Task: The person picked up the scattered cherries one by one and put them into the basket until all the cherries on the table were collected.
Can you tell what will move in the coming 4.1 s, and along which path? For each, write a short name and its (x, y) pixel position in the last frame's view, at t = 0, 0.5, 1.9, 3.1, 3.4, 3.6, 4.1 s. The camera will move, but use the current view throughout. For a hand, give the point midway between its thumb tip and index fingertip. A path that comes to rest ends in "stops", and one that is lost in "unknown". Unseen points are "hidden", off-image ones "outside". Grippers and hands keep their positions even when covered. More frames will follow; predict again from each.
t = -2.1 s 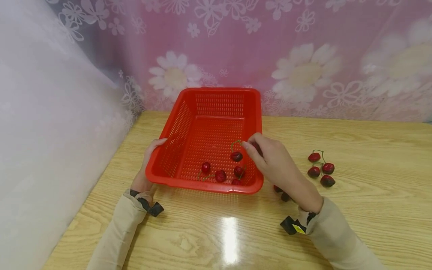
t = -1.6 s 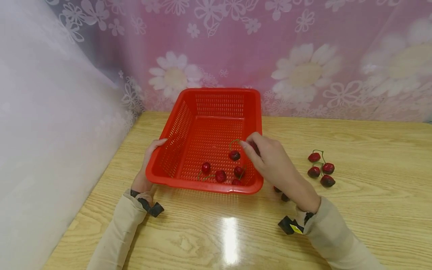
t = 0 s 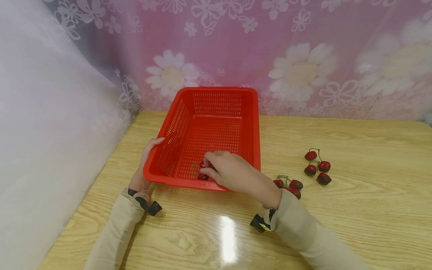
pair of red cherries: (203, 174) (194, 173) (194, 175) (200, 176) stops
right hand: (210, 172) (203, 170) (204, 172) (269, 148) (302, 155) (300, 164) (293, 186)

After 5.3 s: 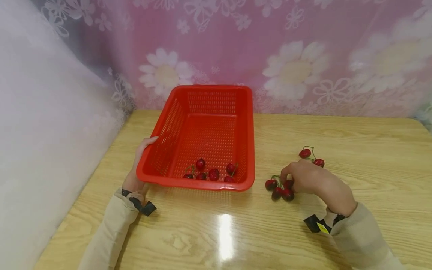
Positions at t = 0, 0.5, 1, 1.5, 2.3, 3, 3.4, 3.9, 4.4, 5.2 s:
bunch of four red cherries: (280, 187) (282, 184) (283, 169) (280, 162) (277, 152) (269, 151) (267, 150) (255, 149) (249, 145) (232, 143)
right hand: (293, 187) (294, 182) (292, 167) (289, 160) (289, 151) (279, 152) (275, 152) (258, 150) (251, 146) (242, 139)

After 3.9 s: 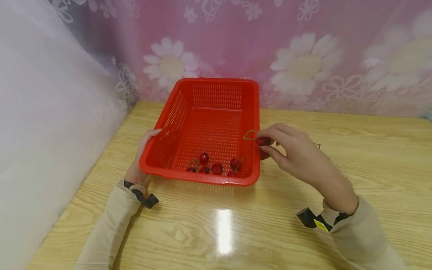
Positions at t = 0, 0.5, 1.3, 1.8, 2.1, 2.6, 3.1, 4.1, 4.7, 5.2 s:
bunch of four red cherries: (261, 144) (255, 139) (238, 137) (238, 138) (237, 140) (237, 144) (236, 146) (228, 158) stops
right hand: (265, 145) (257, 141) (248, 133) (248, 134) (247, 137) (246, 140) (245, 142) (245, 145) (280, 136) (328, 156)

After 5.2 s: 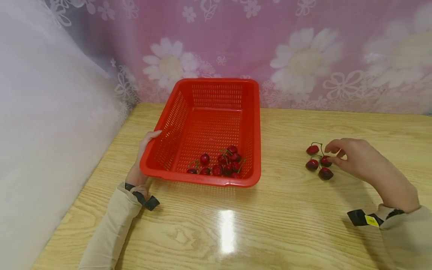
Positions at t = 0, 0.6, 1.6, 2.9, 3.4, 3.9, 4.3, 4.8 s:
pair of red cherries: (319, 154) (319, 154) (319, 149) (311, 147) stops
right hand: (330, 155) (321, 142) (325, 143) (318, 141) stops

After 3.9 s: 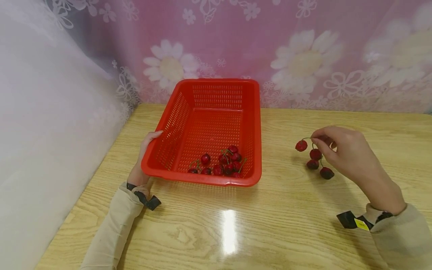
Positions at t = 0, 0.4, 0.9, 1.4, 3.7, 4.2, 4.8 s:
pair of red cherries: (308, 149) (309, 148) (308, 146) (301, 141) (232, 147) stops
right hand: (316, 141) (316, 141) (316, 140) (312, 138) (237, 142) (240, 147) (239, 143)

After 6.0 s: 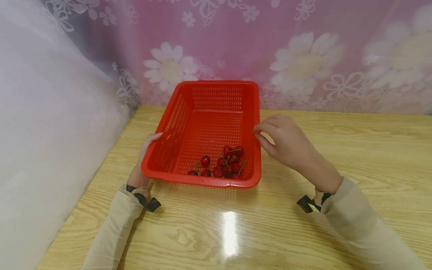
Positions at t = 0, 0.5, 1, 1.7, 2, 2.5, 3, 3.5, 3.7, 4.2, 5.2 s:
pair of red cherries: (320, 164) (320, 164) (320, 168) (308, 162) (307, 157) (305, 156) (295, 154) (283, 151) (274, 148) (258, 143) (241, 146)
right hand: (260, 136) (298, 142) (323, 157) (323, 153) (320, 148) (317, 146) (309, 144) (297, 140) (290, 137) (276, 132) (259, 134)

